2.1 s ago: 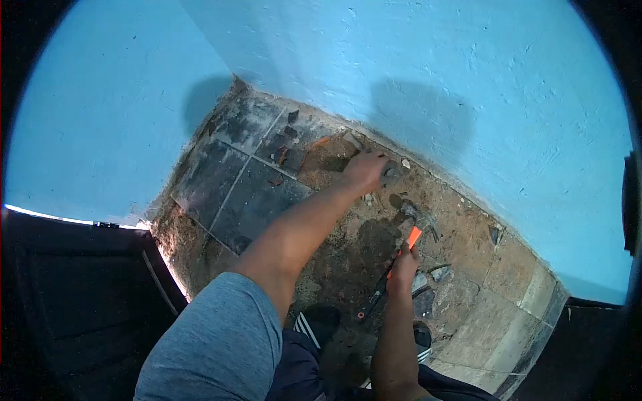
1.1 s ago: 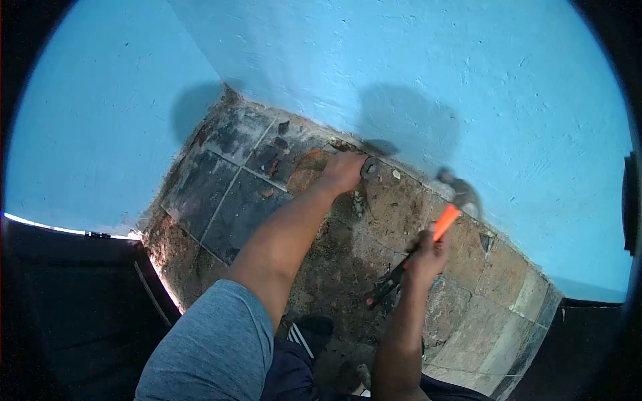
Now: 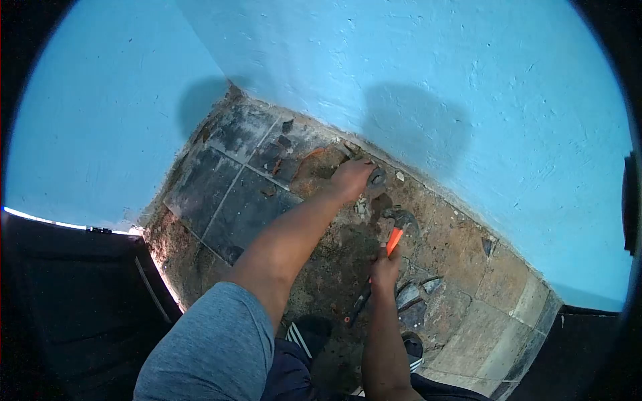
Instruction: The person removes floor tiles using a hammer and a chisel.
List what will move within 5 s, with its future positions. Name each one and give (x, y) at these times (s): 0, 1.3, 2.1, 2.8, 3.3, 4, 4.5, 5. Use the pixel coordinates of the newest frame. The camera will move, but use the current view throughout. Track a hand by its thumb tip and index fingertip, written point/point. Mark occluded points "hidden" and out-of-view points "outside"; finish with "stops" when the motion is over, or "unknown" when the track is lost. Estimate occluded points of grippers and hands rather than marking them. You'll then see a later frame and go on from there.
claw hammer with orange and black handle: (385, 257) (453, 239) (379, 260) (379, 242) (391, 253) (376, 260) (399, 253) (409, 244)
left hand: (363, 186)/(372, 164) (363, 170)/(368, 158) (356, 181)/(361, 167) (360, 174)/(366, 158) (355, 184)/(360, 166) (362, 172)/(361, 162) (360, 182)/(366, 162) (363, 179)/(366, 160)
right hand: (382, 244)/(382, 246) (466, 227)/(453, 228) (381, 242)/(377, 247) (377, 225)/(376, 227) (392, 236)/(385, 242) (376, 241)/(373, 249) (404, 236)/(394, 244) (412, 227)/(407, 232)

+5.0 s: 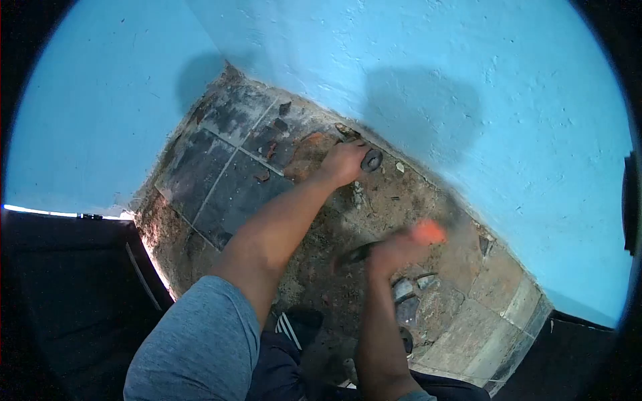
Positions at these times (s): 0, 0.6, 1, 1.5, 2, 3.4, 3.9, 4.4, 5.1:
claw hammer with orange and black handle: (406, 241) (379, 256) (464, 259) (371, 253) (443, 239) (380, 224) (359, 247) (370, 251) (421, 283)
chisel with round hand guard: (362, 158) (360, 174) (360, 162) (359, 165) (359, 160) (360, 155) (290, 157) (332, 249) outside
left hand: (362, 168)/(366, 149) (352, 181)/(367, 162) (355, 173)/(364, 152) (351, 170)/(365, 154) (355, 170)/(364, 148) (356, 159)/(365, 147) (292, 167)/(287, 152) (338, 256)/(328, 245) outside
right hand: (411, 223)/(405, 227) (385, 238)/(375, 244) (487, 256)/(471, 247) (377, 236)/(368, 244) (460, 227)/(446, 229) (381, 211)/(377, 220) (355, 230)/(352, 240) (369, 269)/(363, 273) (435, 325)/(436, 323)

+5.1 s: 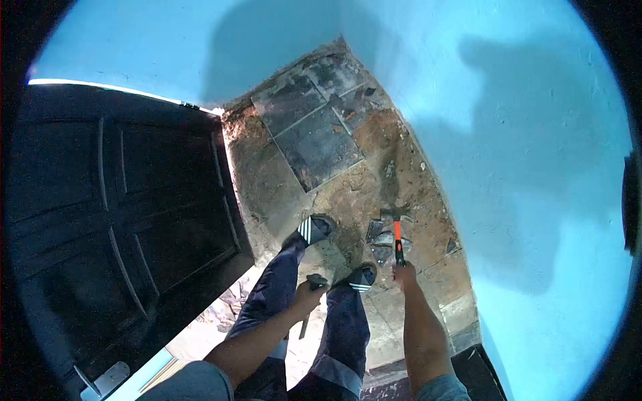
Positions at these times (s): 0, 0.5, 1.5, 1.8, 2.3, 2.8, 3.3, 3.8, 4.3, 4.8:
claw hammer with orange and black handle: (398, 239) (396, 235) (404, 174) (409, 174) stops
chisel with round hand guard: (311, 298) (312, 322) (299, 281) (326, 289) (323, 281) (317, 256) (308, 221) (358, 231) (365, 248) (373, 262)
pointed trowel with pale handle: hidden (325, 292) (325, 292) (325, 292) (328, 287) (371, 229) (334, 139) (374, 98) (364, 89) (306, 210)
left hand: (327, 288)/(324, 284) (324, 306)/(318, 311) (300, 262)/(302, 265) (338, 279)/(336, 285) (333, 278)/(331, 279) (325, 251)/(324, 251) (316, 217)/(314, 217) (368, 225)/(366, 228) (373, 243)/(370, 246) (380, 258)/(376, 262)
right hand: (393, 264)/(394, 265) (394, 257)/(391, 261) (406, 207)/(407, 207) (406, 235)/(410, 229) (331, 271)/(331, 269) (382, 231)/(396, 226) (340, 151)/(354, 154) (377, 116)/(394, 118) (374, 110)/(387, 108) (330, 219)/(330, 207)

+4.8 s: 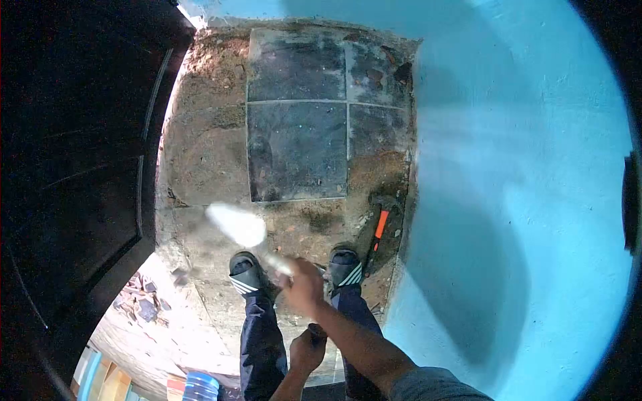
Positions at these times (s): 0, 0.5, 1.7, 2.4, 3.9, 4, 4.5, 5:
chisel with round hand guard: (315, 336) (319, 329) (289, 328) (307, 343) (270, 311) (273, 300) (298, 308) (311, 323)
pointed trowel with pale handle: (247, 232) (406, 108) (398, 152) (415, 182) (391, 78) (385, 73) (258, 192) (258, 142)
left hand: (325, 337)/(317, 335) (329, 327)/(324, 328) (302, 327)/(295, 321) (318, 348)/(314, 343) (288, 307)/(285, 298) (289, 303)/(285, 292) (306, 315)/(307, 295) (315, 332)/(317, 310)
right hand: (283, 275)/(288, 259) (403, 136)/(410, 136) (392, 204)/(407, 190) (395, 217)/(411, 202) (396, 103)/(400, 87) (394, 101)/(398, 84) (286, 211)/(280, 193) (297, 154)/(289, 132)

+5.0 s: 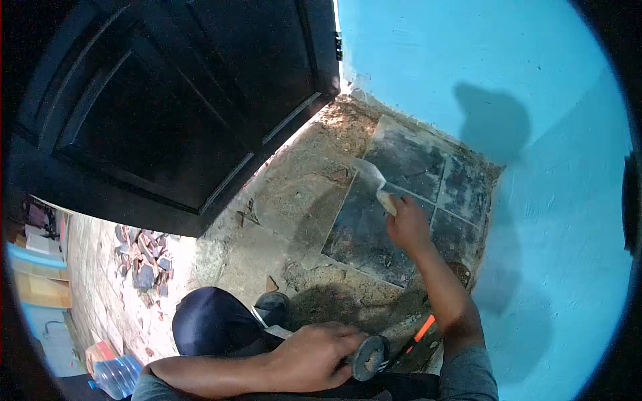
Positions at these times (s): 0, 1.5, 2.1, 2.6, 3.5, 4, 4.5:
chisel with round hand guard: (351, 354) (344, 355) (311, 371) (262, 364) (197, 356) (198, 368) (240, 357)
pointed trowel with pale handle: (375, 182) (342, 172) (277, 206) (251, 234) (282, 272) (204, 285) (303, 236)
left hand: (349, 367)/(366, 341) (341, 372)/(363, 343) (322, 383)/(334, 364) (297, 384)/(310, 364) (263, 385)/(272, 366) (270, 398)/(281, 375) (314, 399)/(331, 379)
right hand: (393, 216)/(394, 195) (340, 201)/(344, 197) (288, 243)/(291, 225) (281, 250)/(277, 231) (313, 255)/(308, 246) (224, 281)/(225, 274) (344, 235)/(343, 236)

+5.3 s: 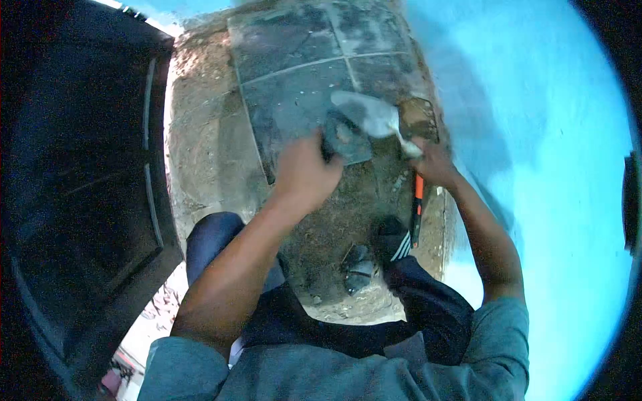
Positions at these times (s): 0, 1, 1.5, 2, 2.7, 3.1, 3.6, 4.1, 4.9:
chisel with round hand guard: (333, 143) (318, 130) (345, 141) (357, 149) (397, 187) (366, 194) (383, 296) (438, 261) (462, 224)
pointed trowel with pale handle: (374, 118) (369, 246) (338, 320) (365, 296) (411, 343) (434, 291) hidden hidden hidden
small pile of broken dark tile pieces: (357, 269) (357, 269) (342, 300) hidden hidden hidden hidden hidden hidden
left hand: (338, 154)/(325, 143) (330, 137)/(319, 126) (354, 151)/(345, 137) (365, 159)/(354, 144) (405, 204)/(395, 192) (365, 212)/(359, 193) (381, 306)/(387, 290) (421, 260)/(421, 251) (444, 191)/(443, 190)
right hand: (412, 163)/(408, 140) (404, 217)/(411, 209) (403, 221)/(409, 213) (402, 219)/(409, 212) (394, 336)/(402, 329) (418, 299)/(426, 291) (416, 240)/(424, 221) (414, 234)/(420, 220) (431, 228)/(435, 224)

